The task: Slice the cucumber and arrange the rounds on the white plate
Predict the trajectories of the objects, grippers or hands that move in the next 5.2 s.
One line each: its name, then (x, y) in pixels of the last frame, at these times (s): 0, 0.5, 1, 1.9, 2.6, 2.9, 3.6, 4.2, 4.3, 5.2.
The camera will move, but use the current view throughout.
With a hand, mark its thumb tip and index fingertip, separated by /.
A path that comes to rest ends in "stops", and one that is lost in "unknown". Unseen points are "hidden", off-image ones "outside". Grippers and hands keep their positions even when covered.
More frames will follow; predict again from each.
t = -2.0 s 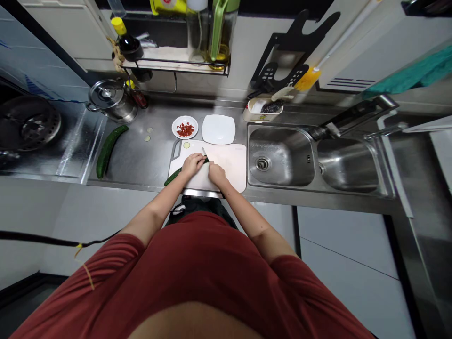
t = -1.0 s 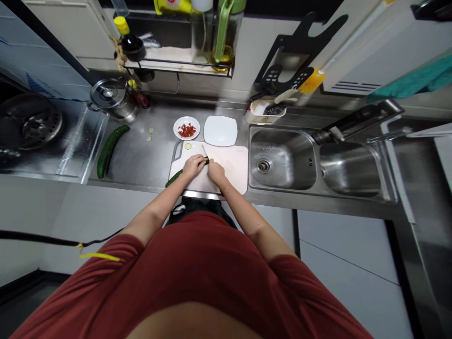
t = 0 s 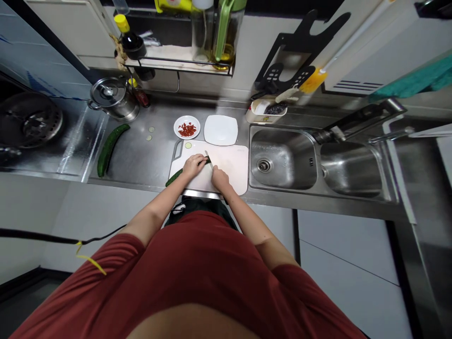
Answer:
kitchen knife with black handle: (213, 169) (210, 163) (214, 171) (220, 180) (237, 172) (237, 171) (236, 175) (236, 175) (236, 175) (232, 168)
long cucumber with cut end: (179, 173) (179, 173) (180, 172) (180, 172) (188, 169) stops
thin cucumber slice: hidden hidden hidden hidden (221, 165) (219, 164) (197, 149) (192, 145) stops
left hand: (205, 161)/(208, 160) (206, 161)/(208, 159) (205, 162)/(208, 160) (206, 162)/(208, 159) (210, 155)/(211, 152) (219, 167)/(219, 161) (195, 151)/(194, 149) (188, 147)/(189, 144) (188, 147)/(189, 145) (193, 152)/(194, 149)
right hand: (216, 175)/(214, 172) (213, 168)/(211, 165) (218, 178)/(215, 174) (223, 186)/(222, 183) (237, 175)/(232, 166) (234, 172)/(230, 165) (236, 177)/(232, 170) (236, 178)/(233, 171) (236, 178)/(233, 171) (234, 173)/(231, 167)

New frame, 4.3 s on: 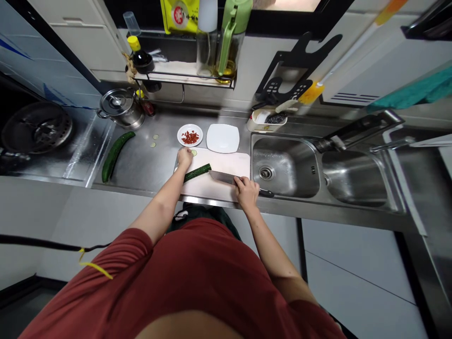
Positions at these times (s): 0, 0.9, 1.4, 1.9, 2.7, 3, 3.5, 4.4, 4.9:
kitchen knife with black handle: (238, 183) (234, 176) (227, 173) (217, 175) (216, 174) (216, 174) (217, 179) (214, 172) (213, 169)
long cucumber with cut end: (190, 175) (190, 175) (182, 179) stops
left hand: (190, 154)/(192, 152) (196, 158)/(196, 156) (205, 166)/(207, 165) (207, 169)/(210, 167) stops
right hand: (238, 185)/(235, 178) (235, 180)/(233, 174) (226, 174)/(226, 176) (218, 176)/(219, 177) (217, 178)/(217, 177) (218, 179)/(216, 176) (221, 186)/(218, 181) (218, 178)/(215, 175) (216, 175)/(213, 171)

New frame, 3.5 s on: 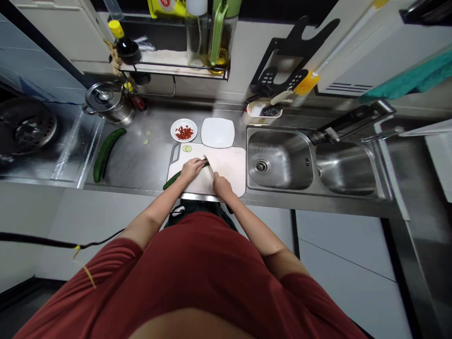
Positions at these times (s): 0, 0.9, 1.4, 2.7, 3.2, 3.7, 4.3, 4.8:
kitchen knife with black handle: (213, 175) (210, 168) (208, 165) (211, 172) (209, 167) (210, 170) (209, 166) (211, 171)
right hand: (217, 182)/(215, 177) (214, 174)/(211, 170) (212, 171)/(209, 166) (215, 177)/(212, 174) (212, 173)/(209, 168) (215, 178)/(211, 174) (212, 173)/(209, 169) (214, 179)/(212, 175)

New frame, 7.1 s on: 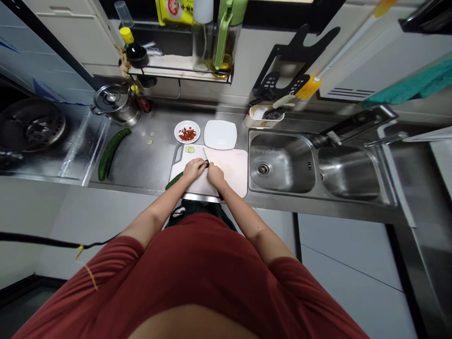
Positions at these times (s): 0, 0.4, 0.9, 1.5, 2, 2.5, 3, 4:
kitchen knife with black handle: (210, 165) (212, 170) (211, 167) (212, 170) (211, 169) (213, 169) (217, 180) (232, 171)
long cucumber with cut end: (180, 175) (181, 176) (180, 176) (180, 175) (180, 177) (180, 176) (181, 176) (173, 182)
right hand: (212, 171)/(210, 168) (215, 178)/(213, 175) (213, 174)/(211, 171) (215, 177)/(213, 174) (214, 176)/(212, 172) (214, 174)/(213, 171) (221, 185)/(219, 182) (232, 174)/(226, 165)

